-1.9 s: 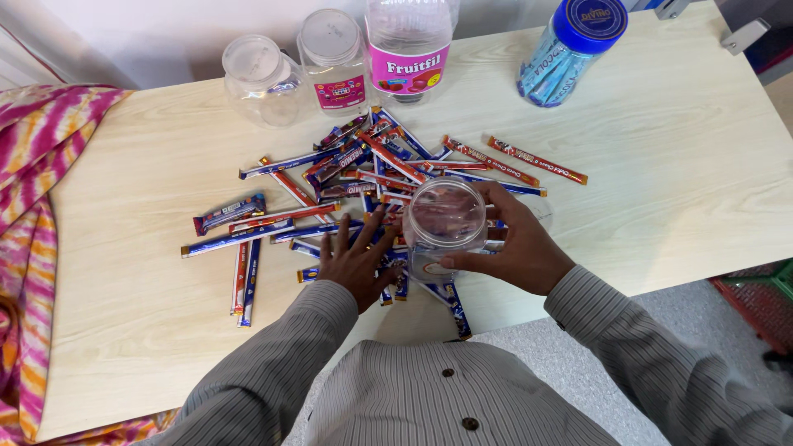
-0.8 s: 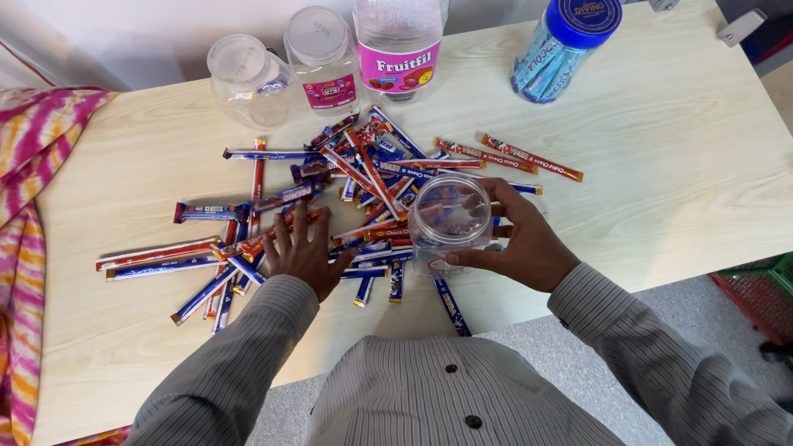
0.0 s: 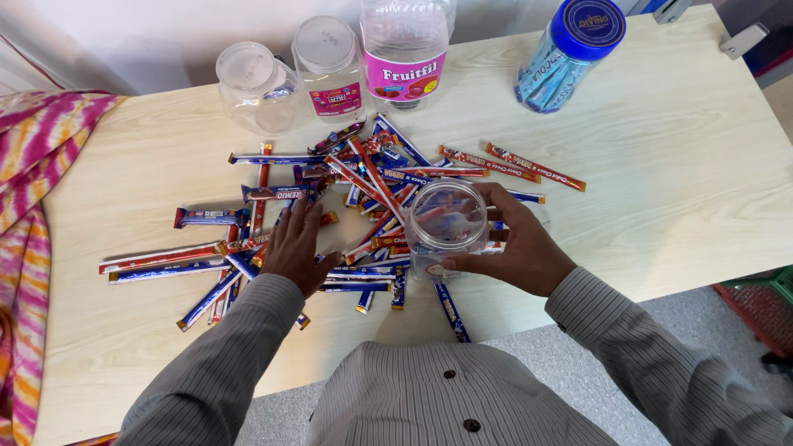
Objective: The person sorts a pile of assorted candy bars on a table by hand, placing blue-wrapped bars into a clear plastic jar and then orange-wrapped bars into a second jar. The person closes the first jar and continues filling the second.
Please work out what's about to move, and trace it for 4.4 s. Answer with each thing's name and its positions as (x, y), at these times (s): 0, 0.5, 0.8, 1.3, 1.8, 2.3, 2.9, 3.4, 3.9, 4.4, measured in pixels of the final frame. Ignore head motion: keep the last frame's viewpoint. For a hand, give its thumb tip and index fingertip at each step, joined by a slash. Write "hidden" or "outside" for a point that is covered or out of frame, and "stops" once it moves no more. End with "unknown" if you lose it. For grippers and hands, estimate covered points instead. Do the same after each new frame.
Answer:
clear open plastic jar: (446, 227) (443, 226) (455, 218) (445, 216) (444, 212) (447, 208) (436, 211) (433, 223) (412, 231) (414, 227)
blue and maroon Premio bar: (278, 193) (225, 193) stops
long blue and white candy stick: (278, 159) (278, 159) (278, 159) (246, 140) (230, 155) stops
small blue candy: hidden hidden hidden hidden hidden (307, 175) (306, 188) (316, 196) (379, 184) hidden
left hand: (341, 258)/(319, 203) (383, 226)/(383, 183) (392, 210)/(376, 172) (354, 181)/(330, 142) (349, 187)/(324, 168) (277, 189)/(284, 169) (316, 200)/(310, 187) (317, 211)/(314, 196) (377, 205)/(369, 182) (393, 203)/(386, 187)
right hand: (447, 268)/(459, 195) (443, 266)/(455, 192) (452, 258)/(469, 186) (443, 252)/(457, 183) (443, 249)/(462, 177) (444, 245)/(466, 173) (435, 251)/(451, 175) (436, 263)/(446, 188) (419, 270)/(425, 196) (418, 268)/(428, 190)

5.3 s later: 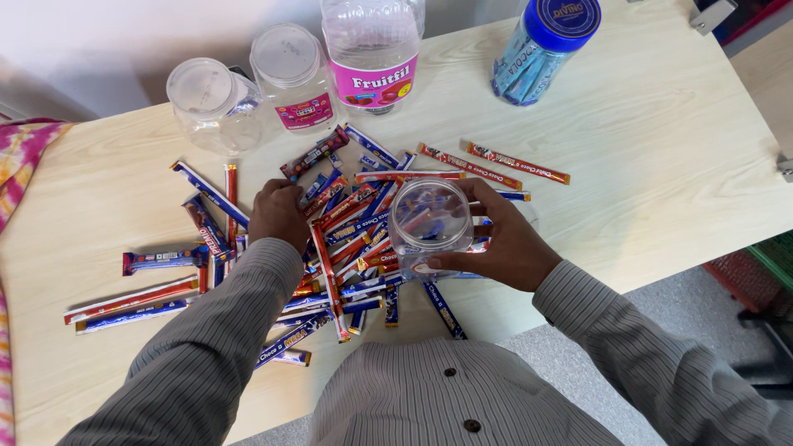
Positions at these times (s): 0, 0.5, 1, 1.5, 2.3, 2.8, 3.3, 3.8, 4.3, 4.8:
clear open plastic jar: (430, 227) (417, 234) (419, 244) (422, 241) (439, 230) (436, 237) (440, 244) (434, 242) (464, 233) (461, 236)
dark brown chocolate bar: (315, 154) (336, 154) stops
small blue candy: (301, 193) (325, 188) (415, 206) hidden hidden hidden hidden hidden hidden hidden
small blue candy: hidden hidden hidden hidden (316, 193) (318, 205) (371, 170) hidden hidden hidden
left hand: (296, 207)/(301, 192) (321, 203)/(320, 185) (410, 230)/(402, 207) (298, 211)/(295, 204) (304, 202)/(302, 197) (320, 211)/(318, 206) (370, 193)/(352, 170) (396, 211)/(382, 186) (334, 189)/(327, 179) (333, 195)/(331, 187)
right hand: (433, 267)/(442, 190) (424, 277)/(428, 197) (429, 288)/(423, 208) (435, 286)/(429, 209) (445, 273)/(448, 198) (445, 281)/(444, 202) (449, 285)/(448, 210) (445, 285)/(442, 207) (467, 277)/(476, 203) (465, 279)/(475, 206)

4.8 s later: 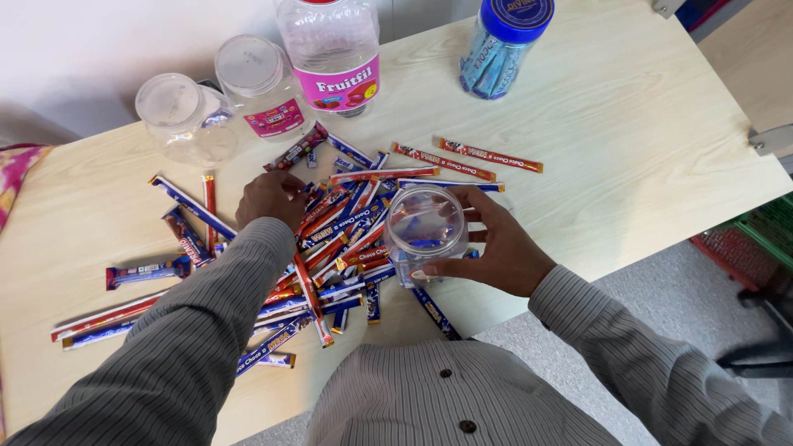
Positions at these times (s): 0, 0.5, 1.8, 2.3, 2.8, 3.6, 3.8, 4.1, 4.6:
clear open plastic jar: (425, 232) (398, 241) (434, 235) (420, 234) (393, 247) (429, 242) (462, 241) (487, 243) (484, 243)
small blue candy: (306, 191) (336, 184) hidden hidden hidden hidden hidden hidden hidden
small blue and white candy: hidden hidden hidden (293, 210) (367, 199) hidden hidden hidden hidden
left hand: (304, 197)/(301, 189) (339, 204)/(323, 193) (314, 223)/(293, 190) (300, 212)/(295, 208) (351, 222)/(347, 203) (328, 180)/(325, 173) (326, 188)/(329, 171) (339, 191)/(346, 167) (333, 198)/(324, 182)
right hand: (429, 274)/(439, 201) (409, 282)/(407, 205) (436, 277)/(447, 204) (424, 277)/(434, 200) (403, 288)/(401, 210) (435, 285)/(440, 208) (465, 286)/(474, 211) (484, 286)/(502, 212) (482, 287)/(499, 212)

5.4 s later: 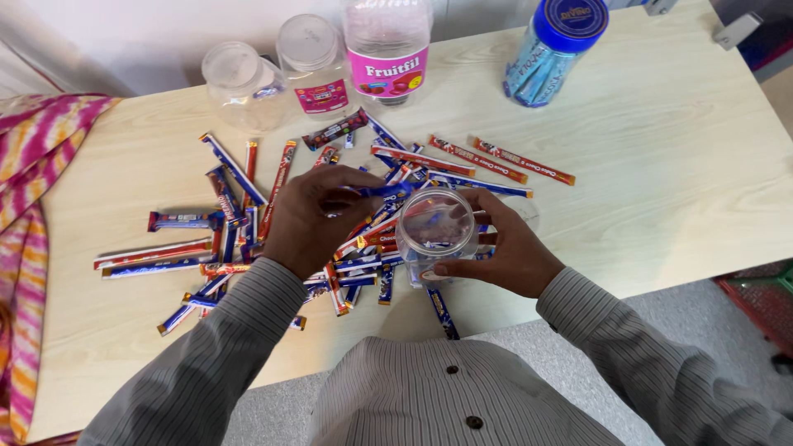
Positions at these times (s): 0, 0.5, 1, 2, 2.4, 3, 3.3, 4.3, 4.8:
clear open plastic jar: (436, 233) (424, 234) (474, 230) (441, 228) (465, 231) (487, 239) (467, 235) (427, 215) (419, 188)
small blue candy: hidden hidden (361, 176) (361, 176) (361, 176) (361, 176) (381, 177) hidden hidden
left hand: (376, 208)/(375, 186) (367, 192)/(366, 184) (337, 193)/(333, 182) (427, 214)/(428, 196) (343, 178)/(338, 172) (355, 187)/(356, 175) (378, 186)/(378, 172) (357, 189)/(347, 169) (362, 181)/(341, 149)
right hand: (440, 273)/(449, 200) (430, 274)/(437, 203) (468, 270)/(492, 204) (436, 269)/(451, 200) (462, 272)/(483, 205) (478, 281)/(508, 213) (460, 276)/(486, 209) (428, 253)/(442, 184) (423, 224)/(436, 156)

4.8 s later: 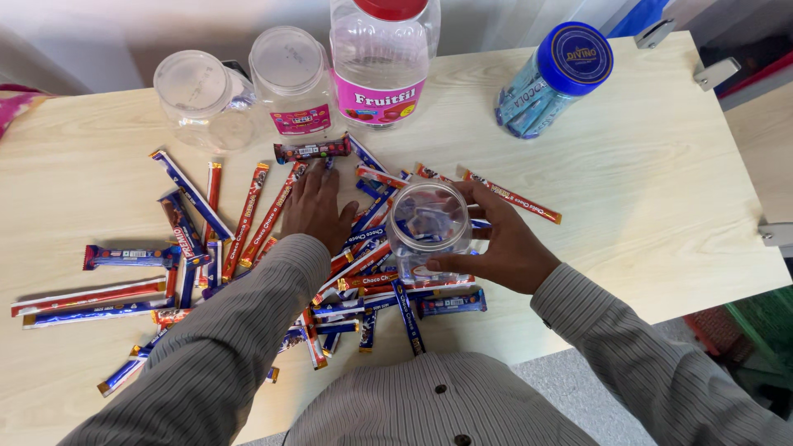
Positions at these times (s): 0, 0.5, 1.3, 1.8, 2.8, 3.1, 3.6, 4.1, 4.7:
clear open plastic jar: (429, 228) (415, 242) (396, 284) (346, 278) (323, 303) (326, 298) (350, 288) (376, 277) (360, 272)
small blue and white candy: (328, 164) (316, 247) hidden hidden hidden hidden hidden hidden hidden
small light blue candy: hidden hidden hidden hidden (365, 203) (377, 200) (413, 208) (391, 252) hidden
left hand: (356, 206)/(334, 170) (333, 243)/(319, 239) (398, 305)/(368, 240) (360, 327)/(313, 254) (335, 358)/(282, 282) (339, 356)/(285, 278) (356, 339)/(317, 262) (380, 329)/(352, 251) (364, 323)/(333, 245)
right hand: (435, 270)/(445, 192) (419, 285)/(434, 201) (404, 330)/(404, 243) (387, 235)/(371, 204) (374, 211)/(361, 197) (385, 210)/(374, 194) (410, 229)/(407, 210) (407, 267)/(396, 243) (419, 211)/(375, 183)

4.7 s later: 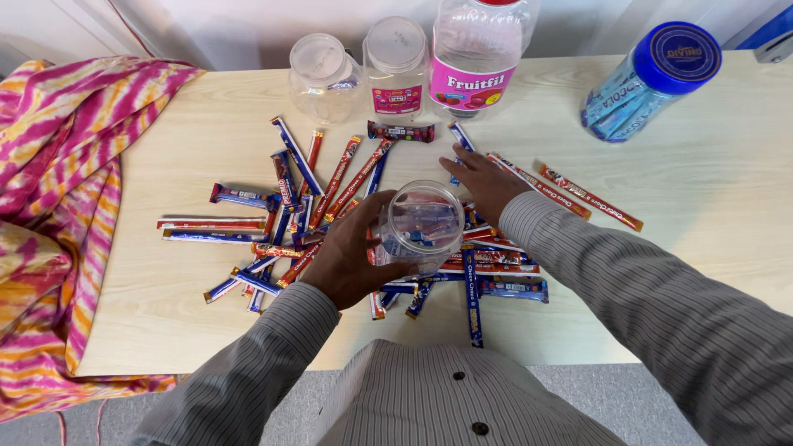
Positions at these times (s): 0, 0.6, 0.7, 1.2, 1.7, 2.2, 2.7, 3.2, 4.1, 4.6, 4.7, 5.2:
clear open plastic jar: (419, 225) (418, 222) (417, 222) (414, 223) (432, 234) (436, 236) (442, 239) (446, 235) (445, 235) (433, 234) (431, 234) (419, 237)
small light blue candy: (455, 173) (456, 184) (458, 186) (470, 154) (478, 224) hidden hidden hidden hidden hidden hidden hidden
small blue candy: (533, 252) (533, 252) (533, 252) (533, 252) (533, 252) (533, 252) (542, 245) (560, 239) (504, 184) hidden hidden hidden
left hand: (416, 271)/(399, 198) (415, 266)/(399, 195) (415, 265)/(400, 196) (410, 266)/(394, 195) (427, 277)/(410, 202) (431, 282)/(416, 206) (438, 285)/(421, 207) (442, 283)/(425, 205) (441, 281)/(426, 202) (430, 277)/(412, 204) (429, 279)/(412, 207) (418, 280)/(400, 211)
right hand: (482, 191)/(444, 160) (457, 192)/(460, 191) (456, 194)/(463, 194) (472, 171)/(473, 155) (479, 214)/(460, 190) (545, 232)/(546, 215) (543, 255)/(543, 241) (559, 252)/(559, 237) (512, 206)/(513, 190) (505, 190)/(493, 185) (485, 228)/(478, 212) (466, 251)/(472, 189)

